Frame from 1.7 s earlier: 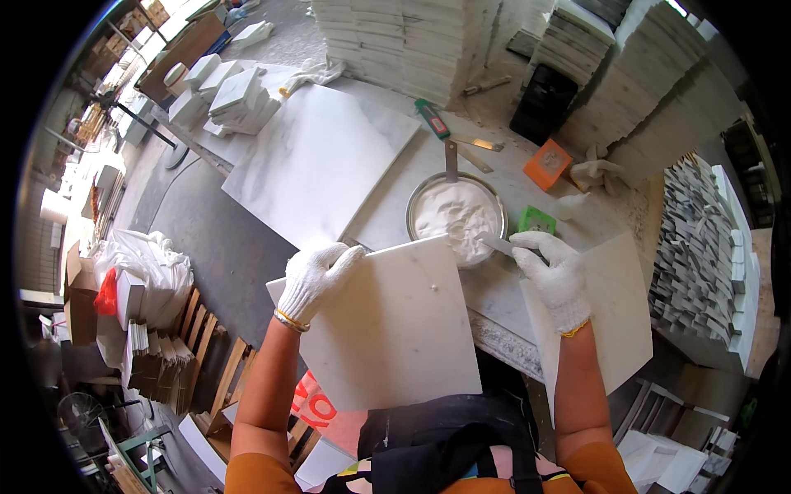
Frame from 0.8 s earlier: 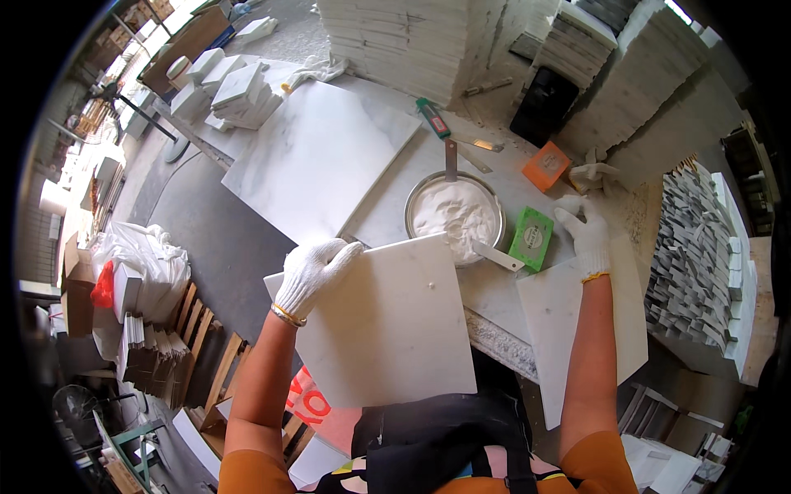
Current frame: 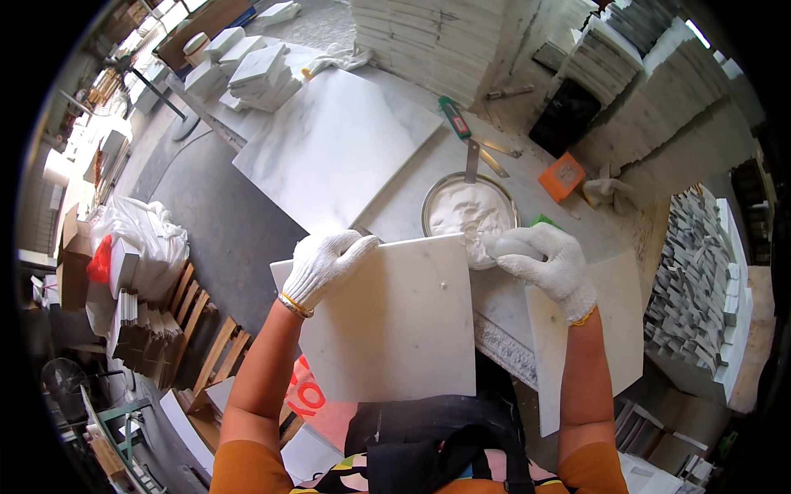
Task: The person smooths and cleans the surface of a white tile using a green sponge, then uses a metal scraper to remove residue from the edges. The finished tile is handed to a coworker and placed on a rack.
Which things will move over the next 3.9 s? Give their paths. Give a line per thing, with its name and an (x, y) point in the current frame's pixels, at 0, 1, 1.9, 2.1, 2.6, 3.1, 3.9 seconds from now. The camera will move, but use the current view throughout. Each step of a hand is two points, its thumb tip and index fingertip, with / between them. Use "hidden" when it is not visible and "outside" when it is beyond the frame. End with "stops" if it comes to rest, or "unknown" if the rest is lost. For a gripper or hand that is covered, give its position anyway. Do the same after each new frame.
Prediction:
small translucent squeeze bottle: (510, 248) (509, 248) (507, 247) (527, 231) (581, 216) stops
right hand: (508, 265)/(506, 240) (504, 264)/(502, 237) (505, 262)/(503, 237) (526, 248)/(527, 225) (576, 224)/(585, 210) (589, 243)/(595, 231) (516, 280)/(512, 270)

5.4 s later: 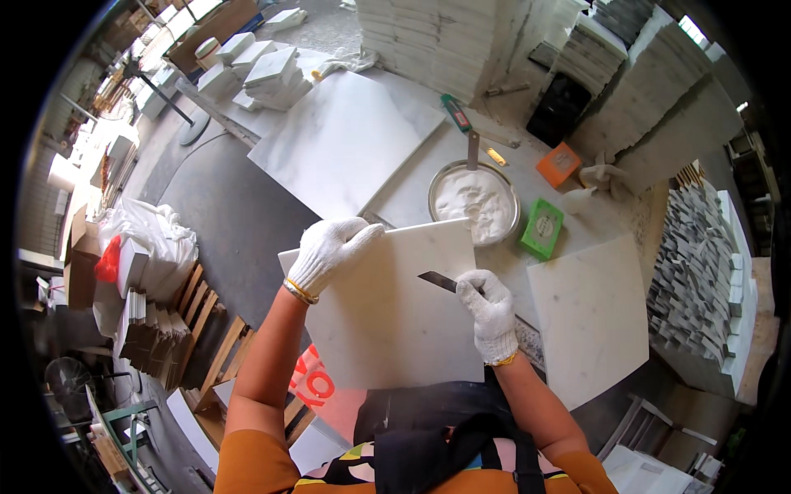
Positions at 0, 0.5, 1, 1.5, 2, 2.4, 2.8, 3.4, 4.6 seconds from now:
white marble tile: (391, 306) (389, 306) (381, 301) (336, 215) (592, 287) (598, 340) (591, 341) stops
metal scraper blade: (442, 282) (445, 283) (434, 270) (420, 225) (542, 389) (569, 406) (557, 400) (609, 401) (603, 398)
left hand: (373, 230)/(367, 237) (268, 244)/(273, 234) (304, 326)/(319, 328) (188, 307)/(193, 293) (568, 183)/(547, 178) (618, 268)/(602, 259) (616, 264)/(609, 248) (584, 328)/(605, 301) (586, 326)/(606, 301)
right hand: (458, 285)/(458, 285) (461, 286)/(462, 286) (455, 275)/(455, 276) (426, 233)/(408, 235) (569, 396)/(560, 389) (586, 417)/(575, 414) (575, 412)/(564, 412) (618, 417)/(617, 410) (605, 416)/(612, 406)

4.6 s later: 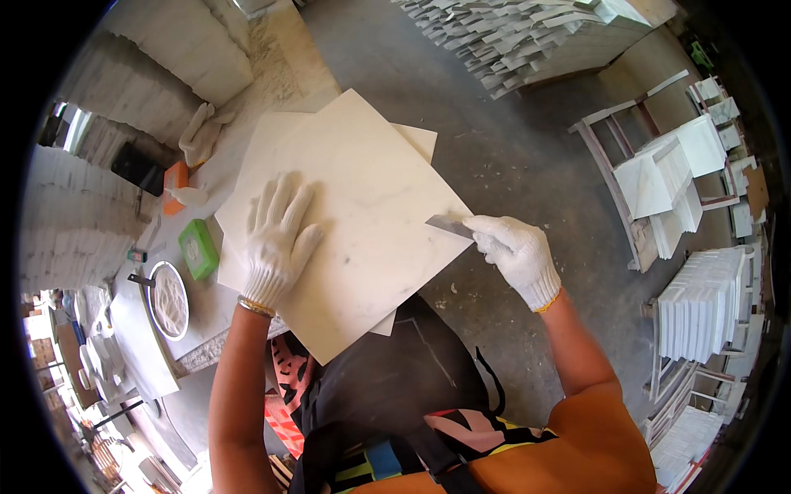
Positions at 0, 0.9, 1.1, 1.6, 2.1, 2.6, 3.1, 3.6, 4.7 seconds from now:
metal scraper blade: (452, 227) (462, 225) (460, 228) (478, 192) (463, 220) (464, 221) (462, 218) (476, 217) hidden
right hand: (478, 240)/(467, 224) (490, 230)/(481, 217) (484, 240)/(475, 228) (492, 203)/(481, 192) (475, 220)/(459, 212) (477, 223)/(458, 217) (477, 221)/(459, 215) (497, 231)/(495, 223) (479, 240)/(479, 230)

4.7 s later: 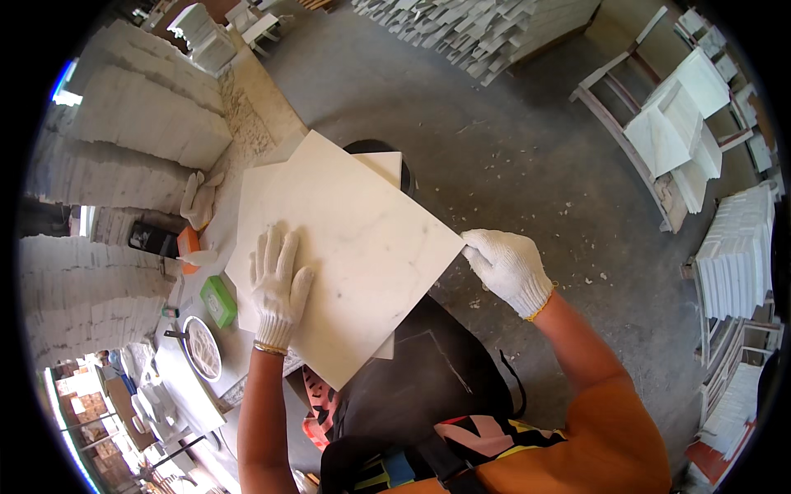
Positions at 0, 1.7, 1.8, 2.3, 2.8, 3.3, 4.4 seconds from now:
white marble tile: (345, 256) (345, 256) (345, 256) (345, 256) (324, 269) (291, 294) (312, 276)
metal scraper blade: hidden (475, 230) (476, 231) (426, 292) (398, 291) (297, 337) (329, 352)
green sponge block: (219, 301) (219, 301) (219, 301) (219, 301) (219, 301) (219, 301) (239, 278)
right hand: (470, 249)/(468, 239) (467, 241)/(466, 234) (467, 240)/(467, 234) (430, 291)/(428, 289) (422, 310)/(418, 286) (319, 349)/(311, 333) (275, 263)/(228, 255)

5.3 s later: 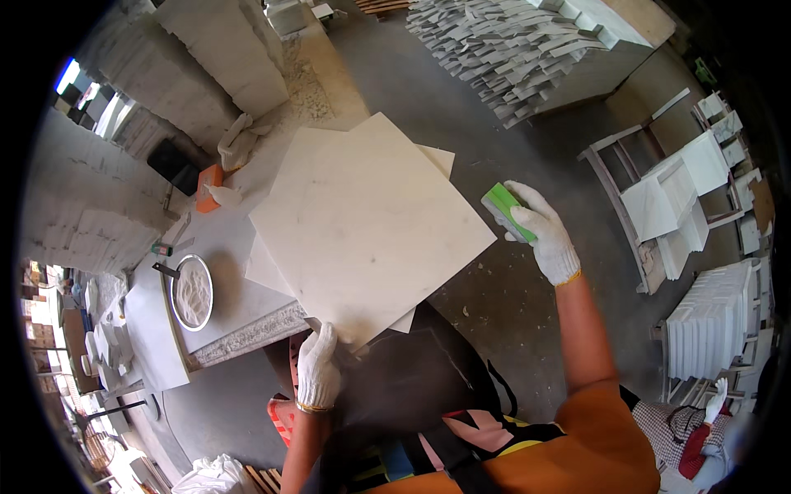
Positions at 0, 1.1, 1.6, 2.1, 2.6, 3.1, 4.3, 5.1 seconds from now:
green sponge block: (509, 212) (492, 225) (492, 222) (486, 216) (486, 223) (481, 215) (504, 241) (493, 241)
right hand: (519, 209)/(507, 188) (491, 236)/(491, 206) (491, 237)/(494, 203) (490, 219)/(482, 201) (486, 229)/(480, 199) (485, 225)/(477, 197) (489, 257)/(529, 223) (477, 263)/(508, 227)

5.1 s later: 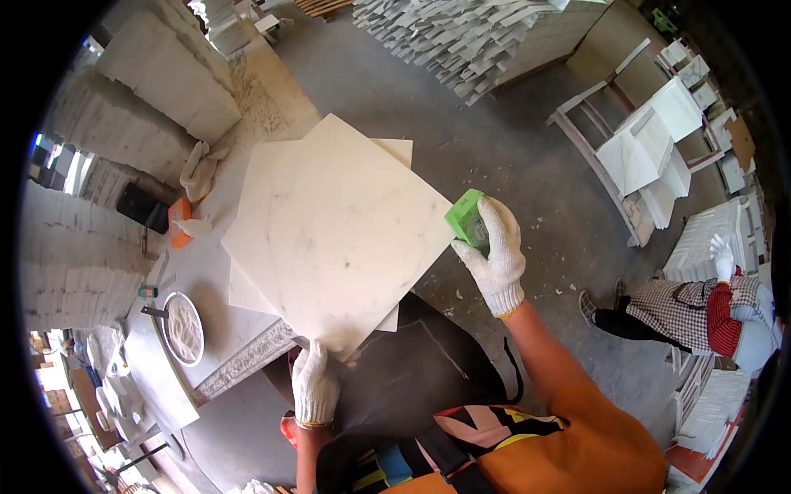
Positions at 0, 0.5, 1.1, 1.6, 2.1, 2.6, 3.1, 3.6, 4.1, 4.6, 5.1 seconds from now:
metal scraper blade: (303, 342) (302, 345) (303, 341) (312, 339) (298, 350) (261, 358) (252, 330) (259, 324) (265, 346) (268, 345) (268, 340)
green sponge block: (468, 221) (496, 185) (464, 198) (460, 194) (325, 209) (303, 232) stops
left hand: (311, 340)/(335, 344) (315, 345)/(335, 344) (314, 338)/(336, 345) (322, 340)/(345, 341) (309, 345)/(334, 345) (270, 357)/(298, 353) (261, 326)/(289, 326) (276, 321)/(300, 323) (280, 342)/(307, 339) (282, 341)/(310, 341) (286, 338)/(313, 336)
right hand: (457, 246)/(482, 204) (500, 186)/(495, 161) (468, 200)/(456, 181) (464, 196)/(452, 181) (323, 231)/(325, 189) (416, 218)/(425, 192) (444, 217)/(436, 205) (457, 212)/(441, 209) (502, 197)/(455, 203) (505, 204)/(461, 204) (440, 234)/(441, 192)

